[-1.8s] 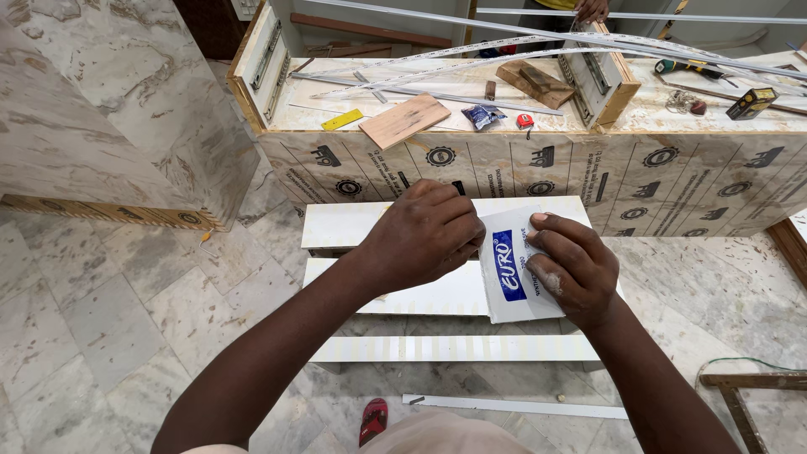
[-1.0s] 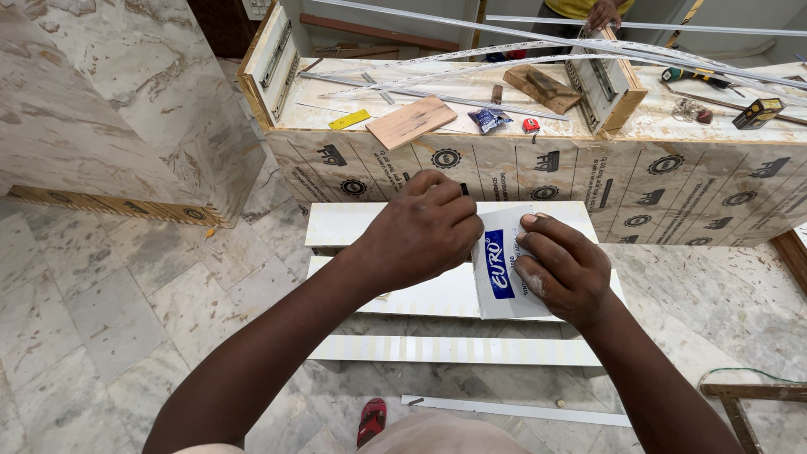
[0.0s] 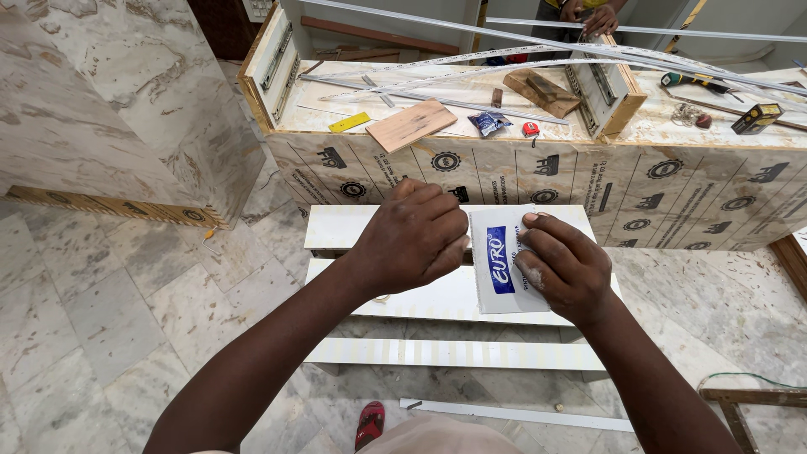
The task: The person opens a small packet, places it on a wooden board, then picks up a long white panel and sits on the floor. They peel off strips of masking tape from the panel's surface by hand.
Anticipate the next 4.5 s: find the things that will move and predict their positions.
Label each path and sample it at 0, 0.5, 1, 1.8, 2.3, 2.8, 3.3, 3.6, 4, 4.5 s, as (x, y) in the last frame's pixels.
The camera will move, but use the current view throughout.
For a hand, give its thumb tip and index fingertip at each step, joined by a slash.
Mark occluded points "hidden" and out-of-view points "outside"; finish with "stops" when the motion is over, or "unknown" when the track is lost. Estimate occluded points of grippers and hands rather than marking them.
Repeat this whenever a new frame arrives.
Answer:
white packet with blue EURO logo: (511, 260) (518, 263) (523, 258) (510, 256) (466, 270) (367, 274) (305, 269) (295, 264) (281, 273) (276, 272)
left hand: (466, 242)/(451, 235) (477, 267)/(480, 260) (475, 268)/(473, 262) (481, 268)/(472, 259) (434, 283)/(409, 275) (316, 294)/(333, 276) (262, 285)/(271, 268) (254, 290)/(263, 275) (236, 297)/(239, 289) (240, 291)/(237, 290)
right hand: (519, 257)/(523, 253) (514, 259)/(526, 251) (516, 253)/(534, 248) (518, 249)/(521, 245) (466, 267)/(477, 259) (371, 273)/(377, 263) (314, 267)/(316, 259) (304, 262)/(304, 251) (291, 277)/(289, 261) (281, 278)/(279, 261)

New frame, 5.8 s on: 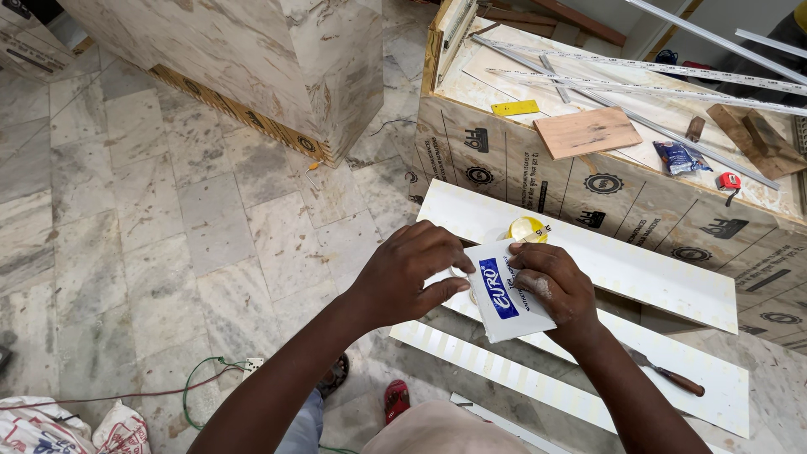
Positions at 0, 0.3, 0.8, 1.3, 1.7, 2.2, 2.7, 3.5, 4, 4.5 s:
white packet with blue EURO logo: (509, 289) (508, 291) (550, 300) (551, 298) (544, 300) (560, 308) (571, 311) (561, 314) (567, 308) (591, 281)
left hand: (465, 289)/(462, 272) (474, 286)/(468, 275) (490, 249)/(489, 238) (508, 286)/(513, 275) (502, 286)/(501, 273) (514, 266)/(498, 261) (523, 294)/(520, 283) (527, 265)/(521, 265) (504, 252)/(485, 264) (491, 287)/(486, 280)
right hand: (498, 295)/(517, 278) (508, 292)/(519, 281) (544, 301)/(566, 290) (547, 298)/(565, 287) (539, 301)/(553, 290) (545, 309)/(575, 302) (553, 304)/(582, 297) (548, 318)/(570, 301) (561, 305)/(585, 300) (583, 299)/(592, 286)

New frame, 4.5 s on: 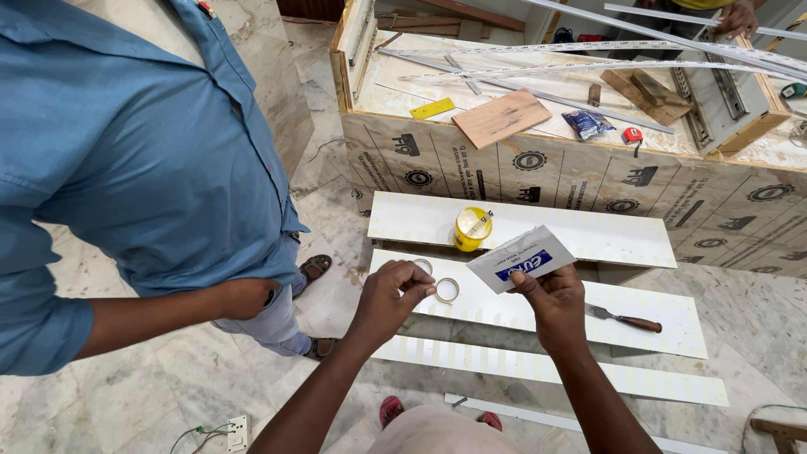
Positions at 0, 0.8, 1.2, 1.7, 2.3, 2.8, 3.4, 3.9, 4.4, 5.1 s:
white packet with blue EURO logo: (521, 259) (540, 282) (624, 339) (769, 436) (796, 429) outside outside outside outside outside
left hand: (433, 288)/(427, 283) (454, 376)/(448, 379) (593, 363)/(598, 356) outside outside (783, 410)/(780, 411) outside outside outside outside
right hand: (517, 276)/(524, 262) (546, 293)/(542, 282) (634, 353)/(624, 338) (789, 437)/(773, 413) outside outside outside outside outside outside

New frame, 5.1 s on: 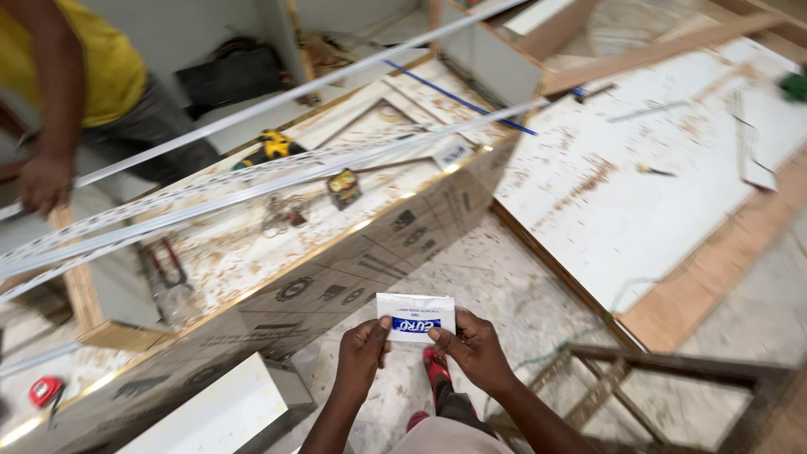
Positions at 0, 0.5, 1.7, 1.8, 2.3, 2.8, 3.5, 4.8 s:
white packet with blue EURO logo: (416, 318) (363, 269) outside outside outside outside outside outside
left hand: (385, 319)/(397, 335) (349, 284)/(354, 284) outside outside outside outside outside outside
right hand: (434, 330)/(428, 320) (382, 263)/(376, 263) (163, 436)/(183, 435) (161, 425)/(174, 420) outside outside outside outside

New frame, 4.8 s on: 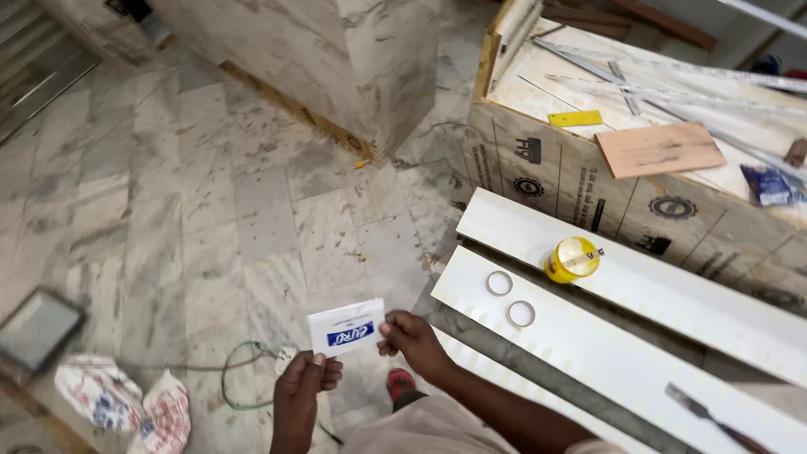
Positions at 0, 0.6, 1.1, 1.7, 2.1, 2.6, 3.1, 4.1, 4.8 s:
white packet with blue EURO logo: (348, 328) (393, 197) (455, 170) (437, 202) (471, 189) (529, 132) (529, 108) (530, 48) (520, 16)
yellow glue tub: (572, 260) (572, 260) (572, 260) (572, 260) (567, 249) (578, 97) (565, 45) outside outside
small rectangular plywood board: (659, 149) (659, 149) (659, 149) (659, 149) (659, 149) (659, 149) (659, 149) (690, 147) (614, 168)
left hand: (318, 355)/(330, 357) (363, 203)/(369, 209) (438, 155)/(440, 164) (430, 185)/(429, 192) (462, 171)/(459, 181) (509, 126)/(509, 131) (509, 103)/(512, 111) (507, 45)/(509, 50) (499, 15)/(502, 21)
right hand: (381, 322)/(381, 332) (409, 205)/(405, 210) (506, 247)/(497, 250) (567, 295)/(568, 305) (553, 297)/(554, 302) (571, 182)/(573, 185) (559, 138)/(559, 146) (665, 214)/(668, 213) (648, 211)/(642, 219)

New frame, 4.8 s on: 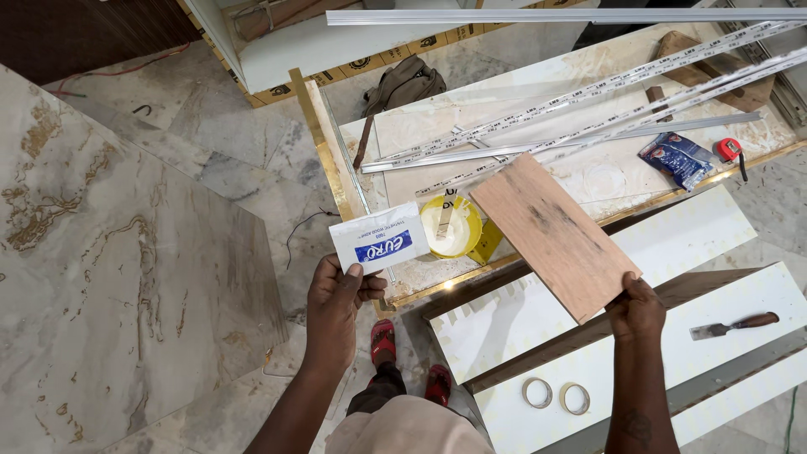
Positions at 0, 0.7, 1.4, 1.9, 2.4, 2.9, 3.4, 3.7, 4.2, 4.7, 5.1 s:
white packet with blue EURO logo: (380, 240) (416, 205) (454, 191) (460, 187) (507, 252) (514, 235) (472, 194) (493, 188) (515, 170) stops
small rectangular plywood board: (555, 237) (467, 207) (454, 207) stops
left hand: (355, 266)/(361, 263) (389, 225)/(396, 224) (438, 218)/(440, 213) (443, 213)/(442, 212) (452, 231)/(478, 226) (472, 238)/(476, 230) (441, 193)/(437, 176) (481, 194)/(477, 189) (574, 413)/(573, 409) (534, 420)/(533, 441) (587, 443)/outside
right hand: (632, 274)/(620, 271) (541, 208)/(532, 211) (529, 224)/(519, 226) (539, 238)/(534, 242) (548, 245)/(549, 232) (546, 245)/(550, 228) (480, 225)/(473, 223) (491, 278)/(488, 291) (533, 386)/(508, 386) outside/(586, 438) outside/(630, 445)

